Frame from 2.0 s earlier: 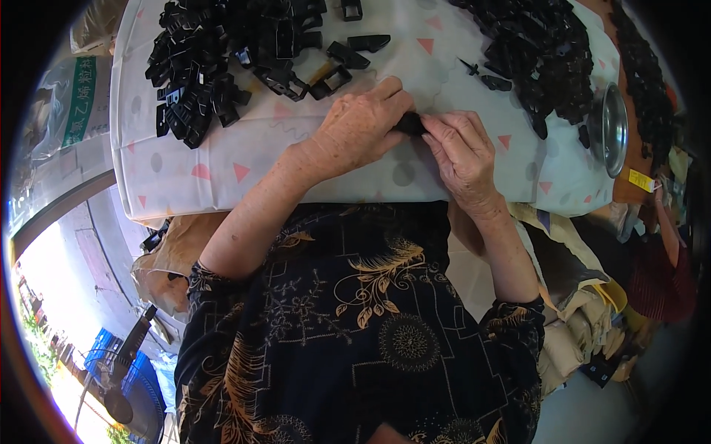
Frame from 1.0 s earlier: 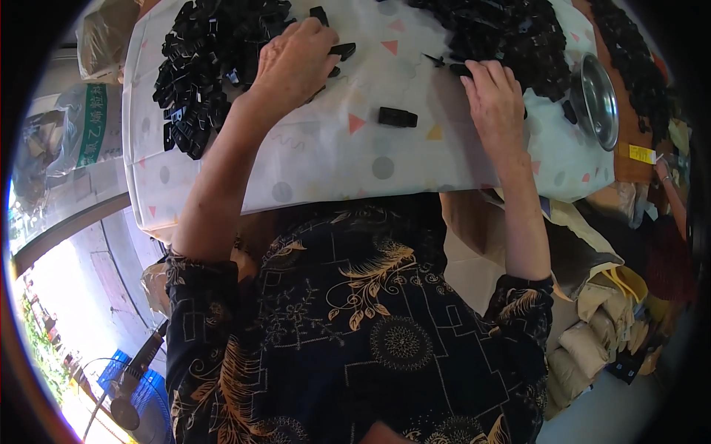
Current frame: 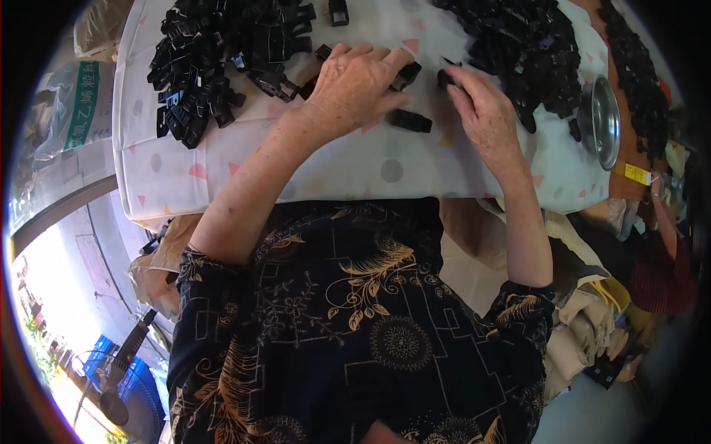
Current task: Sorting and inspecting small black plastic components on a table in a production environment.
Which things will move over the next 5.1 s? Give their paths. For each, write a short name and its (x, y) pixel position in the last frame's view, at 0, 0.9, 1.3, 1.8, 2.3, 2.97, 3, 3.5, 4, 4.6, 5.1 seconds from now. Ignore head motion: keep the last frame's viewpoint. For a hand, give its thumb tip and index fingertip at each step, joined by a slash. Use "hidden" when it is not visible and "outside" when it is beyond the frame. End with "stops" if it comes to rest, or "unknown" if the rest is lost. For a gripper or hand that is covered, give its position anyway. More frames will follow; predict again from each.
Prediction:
black plastic buckle: (405, 75) (398, 76) (394, 76) (390, 129) stops
black plastic buckle: (339, 11) (339, 11) (339, 11) (364, 6) (415, 59) (415, 57) (413, 57) (407, 57) (406, 107) stops
black plastic buckle: hidden hidden hidden hidden hidden hidden hidden hidden hidden (337, 72) (412, 71)
small black plastic insert: (446, 79) (411, 79) hidden hidden hidden hidden hidden hidden hidden hidden hidden
small black plastic insert: hidden hidden hidden hidden (460, 82) (426, 58) (423, 58) hidden hidden hidden hidden
left hand: (395, 94)/(399, 66) (388, 91)/(389, 71) (376, 92)/(382, 69) (354, 19)/(342, 2) (393, 62)/(407, 39) (396, 69)/(406, 50) (397, 69)/(406, 50) (398, 68)/(406, 50) (332, 85)/(346, 61) (316, 69)/(325, 62) (389, 81)/(404, 59)
right hand: (457, 89)/(451, 64) (431, 90)/(418, 67) (426, 92)/(413, 70) (473, 69)/(464, 59) (464, 86)/(460, 69) (440, 68)/(436, 52) (437, 68)/(432, 52) (432, 74)/(424, 60) (440, 105)/(428, 88) (491, 78)/(502, 67) (505, 76)/(491, 56)

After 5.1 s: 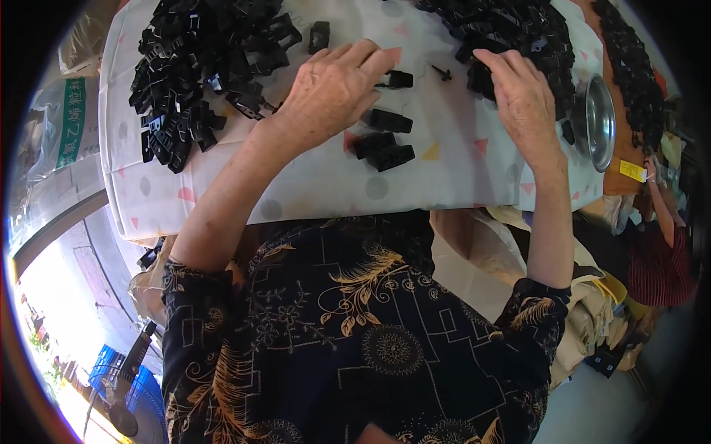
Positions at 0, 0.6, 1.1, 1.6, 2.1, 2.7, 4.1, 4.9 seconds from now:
black plastic buckle: (396, 79) (387, 79) (378, 77) (374, 78) (396, 91) (396, 91) (396, 91) hidden
black plastic buckle: (319, 37) (319, 37) (319, 37) (319, 37) (319, 32) (383, 40) (389, 51) hidden
small black plastic insert: (480, 75) (447, 74) (398, 80) hidden hidden hidden hidden hidden
left hand: (373, 88)/(388, 66) (371, 90)/(375, 65) (372, 92)/(379, 68) (372, 91)/(376, 67) (324, 45)/(310, 28) (366, 47)/(367, 33) (381, 64)/(386, 41) (396, 92)/(394, 43)
right hand: (494, 78)/(479, 57) (444, 88)/(443, 65) (409, 92)/(402, 69) (411, 97)/(400, 74) (458, 90)/(460, 64) (450, 76)/(447, 61) (416, 63)/(404, 47) (395, 48)/(397, 29)

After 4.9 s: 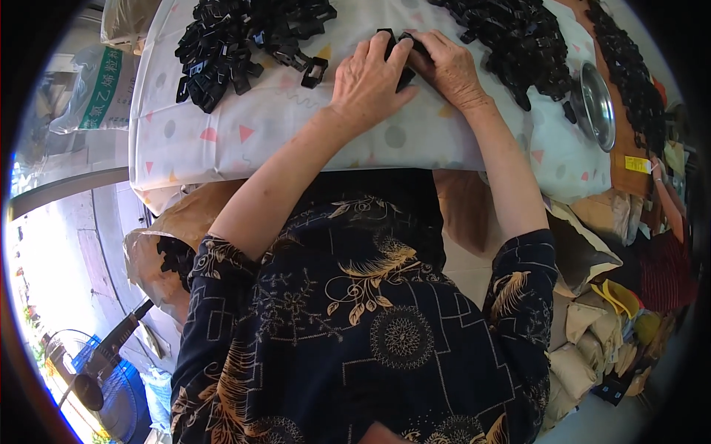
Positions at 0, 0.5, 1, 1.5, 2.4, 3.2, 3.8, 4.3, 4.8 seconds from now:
bunch of black plastic buckles: (402, 61) (396, 49) (378, 25) (147, 197) hidden hidden hidden hidden hidden
brown paper sack of black parts: (167, 250) (167, 250) (167, 250) (167, 250) (188, 276) (194, 261) (191, 268) (181, 289) (193, 256)
left hand: (410, 88)/(409, 42) (398, 58)/(394, 38) (377, 37)/(374, 17) (175, 198)/(147, 178) (240, 258)/(216, 233) (178, 261)/(186, 260) (149, 303)/(151, 305) (176, 301)/(147, 318) (189, 313)/(172, 305)
right hand: (410, 51)/(412, 33) (462, 25)/(451, 37) outside/(406, 16) (191, 101)/(196, 122) (263, 260)/(261, 259) (265, 266)/(264, 265) (265, 270)/(266, 268) (260, 268)/(261, 265) (262, 281)/(264, 276)

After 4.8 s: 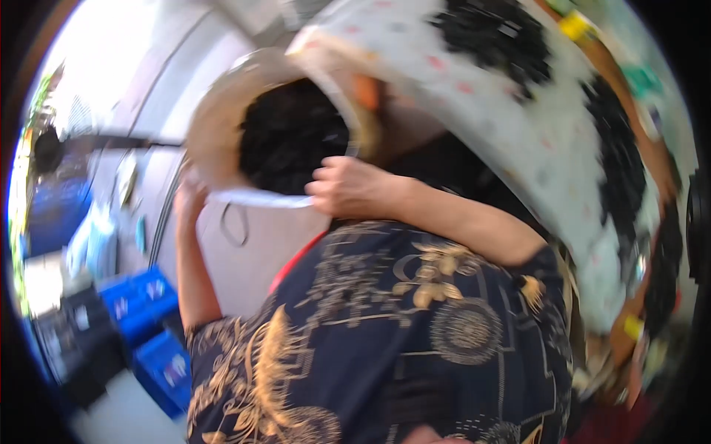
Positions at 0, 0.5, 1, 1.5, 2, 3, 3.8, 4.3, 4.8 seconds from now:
brown paper sack of black parts: (278, 131) (338, 133) (329, 60) stops
black plastic buckle: (528, 101) (528, 101) (521, 103) (534, 144) (534, 145) (533, 140) (539, 148) stops
black plastic buckle: hidden hidden hidden hidden hidden hidden (571, 139) (551, 133) (551, 136)
small black plastic insert: hidden hidden (596, 234) (588, 227) (533, 159) hidden hidden hidden hidden
small black plastic insert: hidden hidden hidden hidden hidden hidden (602, 225) (560, 178) (565, 177)
left hand: (200, 182)/(191, 161) (326, 89)/(341, 67) (488, 88)/(511, 100) (500, 134)/(522, 137) (507, 152)/(522, 141) (506, 151)/(521, 137) (549, 141)/(558, 129) (525, 138)/(538, 123) (524, 139)/(534, 128)
right hand: (329, 206)/(336, 202) (352, 181)/(357, 176) (591, 237)/(600, 232) (586, 233)/(593, 224) (531, 166)/(539, 150) (519, 175)/(529, 150) (598, 226)/(610, 217) (560, 180)/(567, 173) (563, 185)/(566, 168)

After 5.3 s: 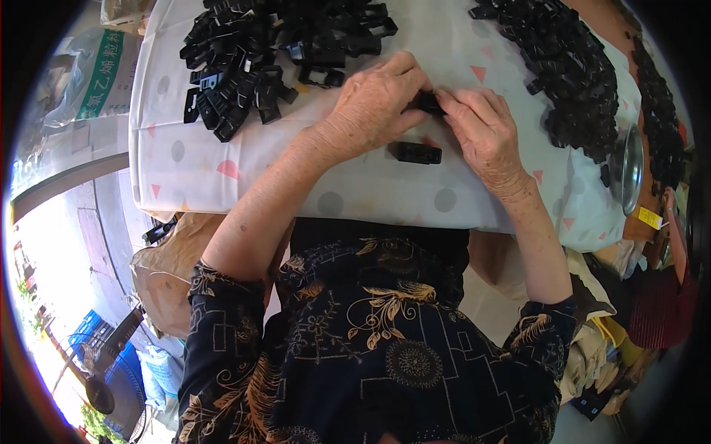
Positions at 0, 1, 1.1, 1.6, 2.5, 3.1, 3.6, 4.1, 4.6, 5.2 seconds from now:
black plastic buckle: (428, 102) (441, 130) stops
black plastic buckle: hidden (459, 69) (466, 72) (468, 68) (460, 73) (454, 69) (462, 102) stops
black plastic buckle: hidden hidden hidden hidden hidden hidden (389, 26) (451, 52) (468, 73) (455, 61)
small black plastic insert: hidden (499, 83) (485, 90) (494, 97) (481, 73) hidden hidden hidden hidden hidden
small black plastic insert: hidden hidden hidden hidden hidden hidden (550, 114) (525, 106) (471, 62) hidden
left hand: (415, 112)/(421, 87) (428, 68)/(429, 50) (435, 70)/(440, 53) (430, 64)/(469, 74) (433, 78)/(437, 59) (431, 77)/(432, 56) (380, 58)/(374, 31) (428, 50)/(411, 38) (438, 70)/(446, 52) (442, 74)/(447, 53)
right hand: (452, 117)/(441, 95) (495, 90)/(499, 75) (491, 90)/(487, 71) (507, 78)/(492, 72) (487, 81)/(489, 64) (456, 90)/(454, 68) (543, 113)/(558, 113) (526, 111)/(532, 99) (480, 74)/(479, 57) (473, 84)/(463, 64)

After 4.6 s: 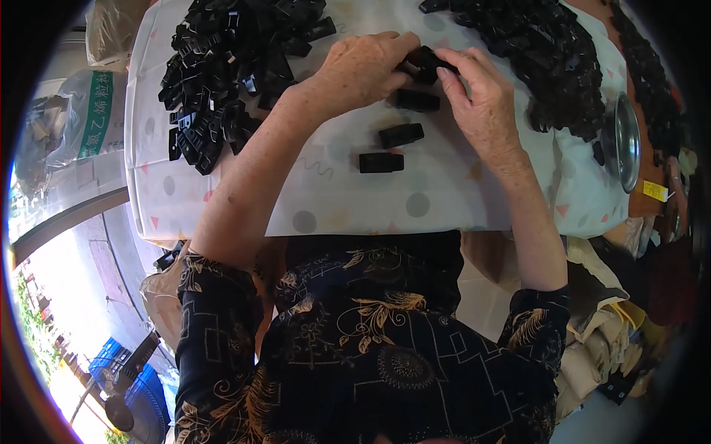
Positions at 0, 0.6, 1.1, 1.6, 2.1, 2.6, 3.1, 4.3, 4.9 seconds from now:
black plastic buckle: (416, 71) (396, 61) (431, 79) stops
black plastic buckle: hidden hidden hidden (443, 26) (426, 44) (416, 43) (433, 69) stops
black plastic buckle: hidden hidden hidden hidden hidden hidden (319, 9) (376, 23) (379, 28)
small black plastic insert: hidden hidden (534, 109) (513, 104) (443, 41) hidden hidden hidden hidden
small black plastic insert: hidden hidden hidden hidden hidden hidden outside (433, 39) (403, 31)
left hand: (402, 74)/(408, 53) (407, 77)/(410, 54) (311, 24)/(314, 11) (421, 28)/(415, 8) (413, 56)/(411, 33) (413, 58)/(415, 38) (305, 14)/outside (354, 33)/(380, 6) (367, 45)/(384, 9)
right hand: (443, 69)/(438, 52) (439, 81)/(423, 62) (520, 106)/(535, 93) (514, 114)/(520, 103) (460, 52)/(452, 35) (451, 60)/(438, 46) (443, 13)/outside (436, 44)/(436, 24) (408, 41)/(404, 25)

